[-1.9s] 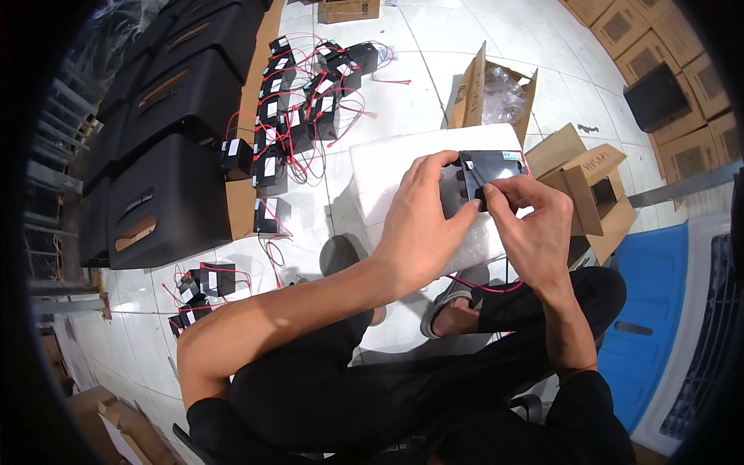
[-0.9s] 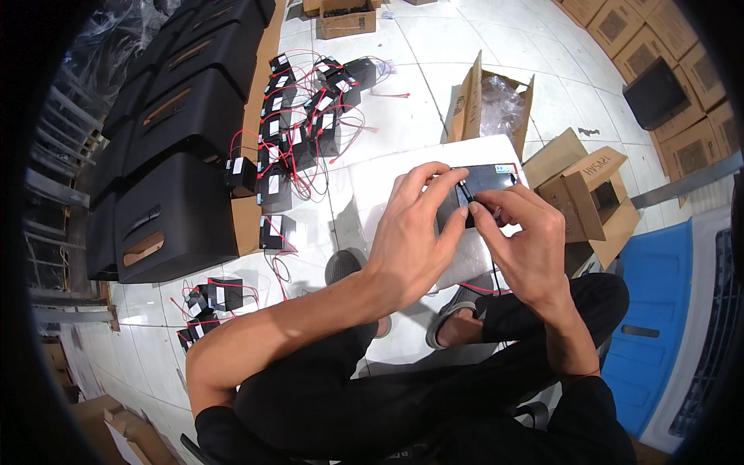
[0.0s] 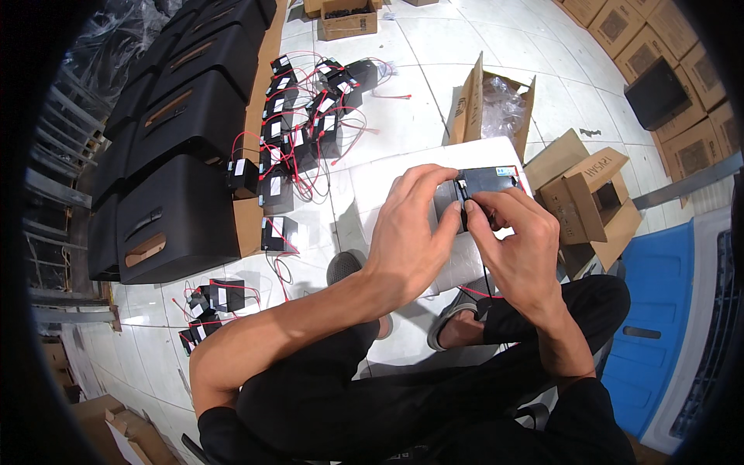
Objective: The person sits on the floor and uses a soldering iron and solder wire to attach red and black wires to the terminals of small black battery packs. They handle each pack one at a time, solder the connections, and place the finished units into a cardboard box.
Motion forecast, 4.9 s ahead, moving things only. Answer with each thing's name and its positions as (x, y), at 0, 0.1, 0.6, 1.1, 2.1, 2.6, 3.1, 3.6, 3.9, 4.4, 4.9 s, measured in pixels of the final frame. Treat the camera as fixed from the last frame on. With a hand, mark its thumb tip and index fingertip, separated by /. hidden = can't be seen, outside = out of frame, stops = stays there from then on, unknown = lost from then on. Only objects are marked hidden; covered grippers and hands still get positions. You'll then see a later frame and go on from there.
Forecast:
blue solder wire spool: hidden hidden hidden hidden hidden (307, 313) (307, 313) (307, 313) (307, 309) (256, 285) (181, 233)
black wire lead: (467, 206) (467, 205) (481, 258) (478, 250) stops
left hand: (452, 209)/(450, 175) (451, 208)/(449, 175) (452, 207)/(451, 177) (453, 210)/(454, 178) (455, 214)/(460, 173) (276, 252)/(273, 247) (299, 341)/(306, 345) (304, 315)/(311, 323) (310, 305)/(313, 309) (290, 261)/(294, 257) (210, 190)/(226, 185)
right hand: (473, 212)/(481, 202) (477, 213)/(482, 203) (474, 205)/(483, 206) (471, 198)/(477, 205) (553, 221)/(551, 220) (617, 202)/(614, 205) (612, 200)/(609, 206) (564, 190)/(564, 182) (602, 179)/(596, 178) (633, 198)/(632, 197) (571, 303)/(570, 303)

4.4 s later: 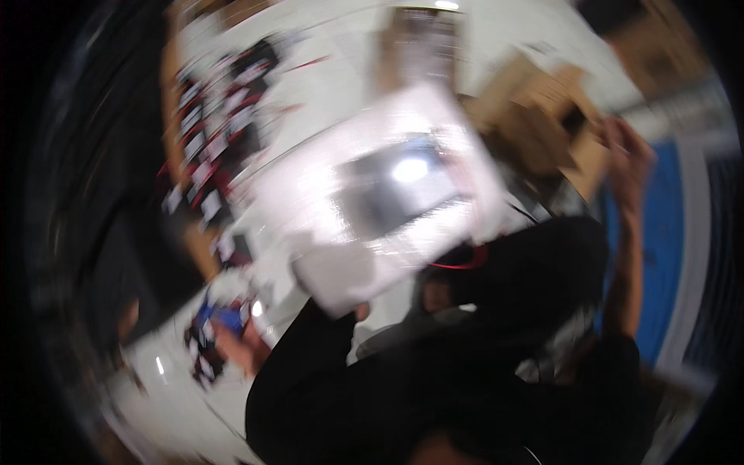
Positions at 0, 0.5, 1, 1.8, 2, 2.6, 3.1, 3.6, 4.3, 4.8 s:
blue solder wire spool: (221, 319) (136, 311) (177, 204) (350, 128) (370, 132) (378, 134) (380, 139) (384, 140) (279, 122) (308, 216)
teal and grey soldering iron: hidden (552, 208) (558, 219) (531, 135) (524, 136) (511, 137) (512, 137) (514, 131) (532, 128) (518, 136)
left hand: (244, 281)/(248, 273) (142, 257)/(155, 242) (150, 192)/(174, 170) (346, 156)/(353, 125) (358, 161)/(371, 123) (367, 167)/(379, 123) (366, 171)/(377, 123) (368, 175)/(380, 126) (297, 147)/(285, 108) (316, 227)/(293, 204)
right hand: (603, 121)/(601, 119) (553, 228)/(552, 228) (561, 225)/(563, 215) (582, 126)/(556, 125) (572, 121)/(550, 124) (559, 120)/(535, 125) (557, 122)/(536, 126) (557, 116)/(538, 115) (577, 118)/(555, 115) (566, 126)/(542, 124)

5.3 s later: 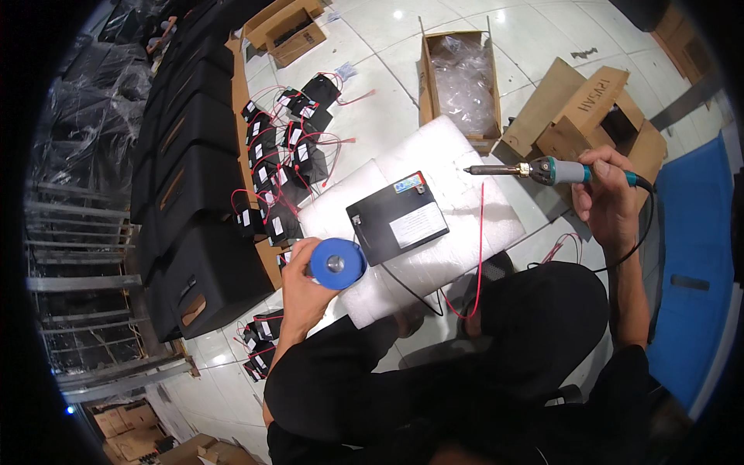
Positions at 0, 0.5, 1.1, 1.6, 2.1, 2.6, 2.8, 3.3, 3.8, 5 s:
teal and grey soldering iron: (551, 171) (572, 157) (582, 166) (585, 156) (582, 155) (582, 157) (581, 159) (552, 171) (512, 176) (521, 179)
red wire lead: (480, 250) (480, 250) (479, 201) (450, 244) (439, 243) stops
left hand: (352, 275)/(335, 248) (278, 286)/(275, 263) (465, 255)/(474, 230) (453, 236)/(450, 257) (444, 240)/(440, 256) (443, 229)/(442, 252) (443, 229)/(442, 254) (440, 233)/(441, 250) (353, 273)/(361, 270) (354, 302)/(338, 253)
right hand: (602, 164)/(577, 160) (618, 159)/(594, 152) (623, 174)/(603, 161) (629, 170)/(610, 158) (627, 166)/(607, 157) (628, 170)/(609, 161) (626, 172)/(608, 162) (603, 172)/(580, 163) (561, 162)/(541, 161) (568, 175)/(554, 164)

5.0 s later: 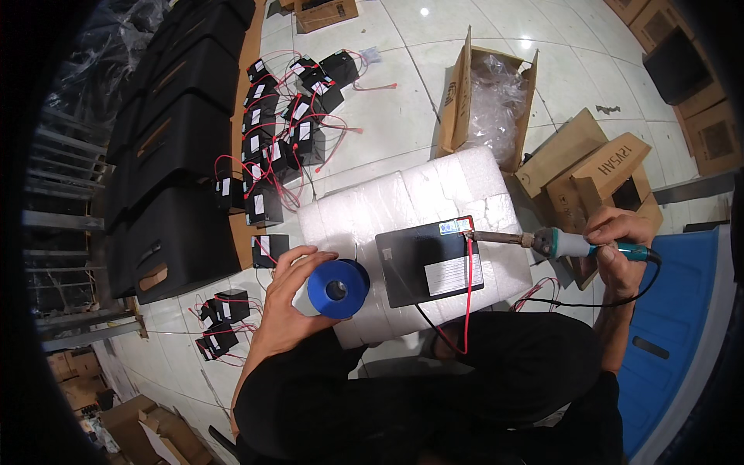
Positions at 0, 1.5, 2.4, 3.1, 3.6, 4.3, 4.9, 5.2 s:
blue solder wire spool: (338, 287) (473, 381) (483, 363) (466, 366) (455, 354) (446, 357) (441, 350) (447, 349)
red wire lead: (468, 296) (465, 298) (465, 284) (466, 261) (462, 271) (463, 276) (460, 274) (461, 271)
left hand: (340, 317)/(334, 263) (445, 360)/(447, 350) (459, 340)/(460, 333) (463, 331)/(455, 331) (454, 332)/(455, 318) (446, 334)/(445, 323) (445, 334)/(448, 316) (444, 331)/(452, 315)

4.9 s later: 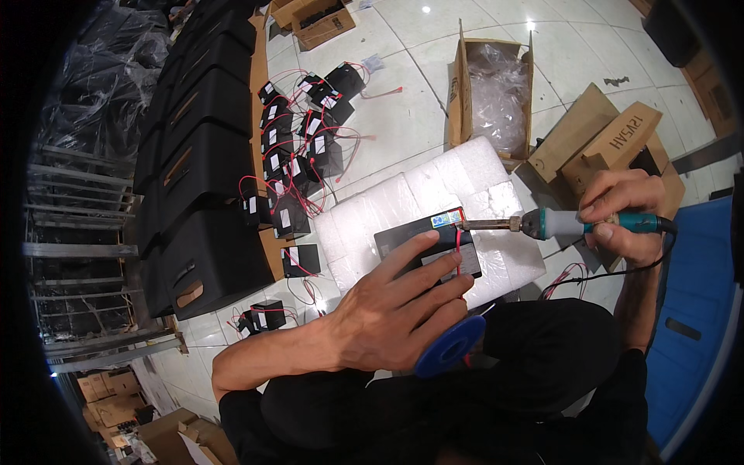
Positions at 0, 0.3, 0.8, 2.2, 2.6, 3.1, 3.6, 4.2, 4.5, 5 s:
blue solder wire spool: (444, 339) (449, 338) (457, 324) (459, 332) stops
teal and grey soldering iron: (546, 224) (555, 221) (662, 222) (548, 221) (552, 226) (553, 240) (551, 233) (550, 249) (549, 252) (541, 268)
left hand: (452, 325)/(451, 307) (451, 322)/(454, 305) (453, 310)/(463, 289) (456, 315)/(467, 298) stops
right hand: (598, 235)/(584, 216) (608, 238)/(594, 216) (698, 267)/(690, 233) (596, 230)/(581, 216) (599, 239)/(585, 222) (598, 266)/(590, 244) (595, 256)/(585, 235) (586, 284)/(582, 264) (582, 287)/(581, 268) (567, 310)/(565, 299)

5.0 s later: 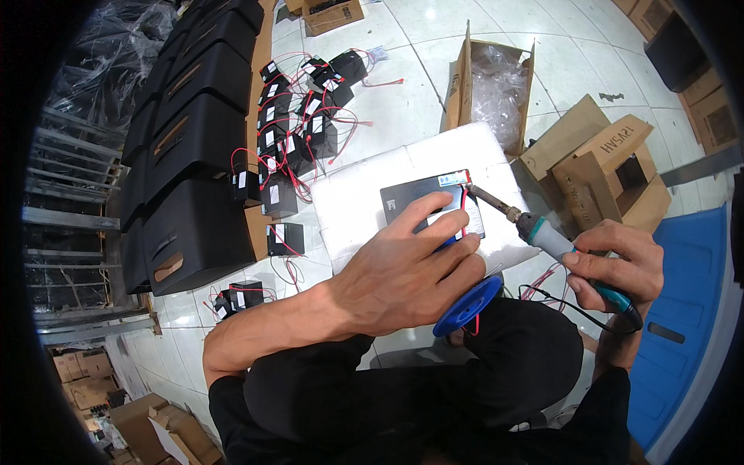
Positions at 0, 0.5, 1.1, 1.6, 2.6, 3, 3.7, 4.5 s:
blue solder wire spool: (462, 301) (460, 301) (456, 301) (453, 304) (414, 211) (456, 223) (406, 171) (380, 154)
teal and grey soldering iron: (542, 234) (556, 215) (547, 220) (562, 207) (593, 154) (592, 120) (532, 136) (555, 213)
red wire lead: (463, 229) (463, 229) (462, 229) (464, 229) (466, 254) stops
left hand: (456, 280)/(471, 259) (455, 280)/(469, 261) (454, 280)/(467, 262) (453, 285)/(461, 267) (433, 210)/(438, 173) (478, 240)/(484, 201) (430, 177)/(415, 149) (397, 180)/(389, 151)
right hand: (567, 278)/(567, 263) (587, 258)/(588, 236) (580, 256)/(579, 233) (599, 239)/(593, 218) (637, 242)/(607, 192) (519, 220)/(572, 220) (514, 212)/(536, 200) (609, 218)/(589, 212)

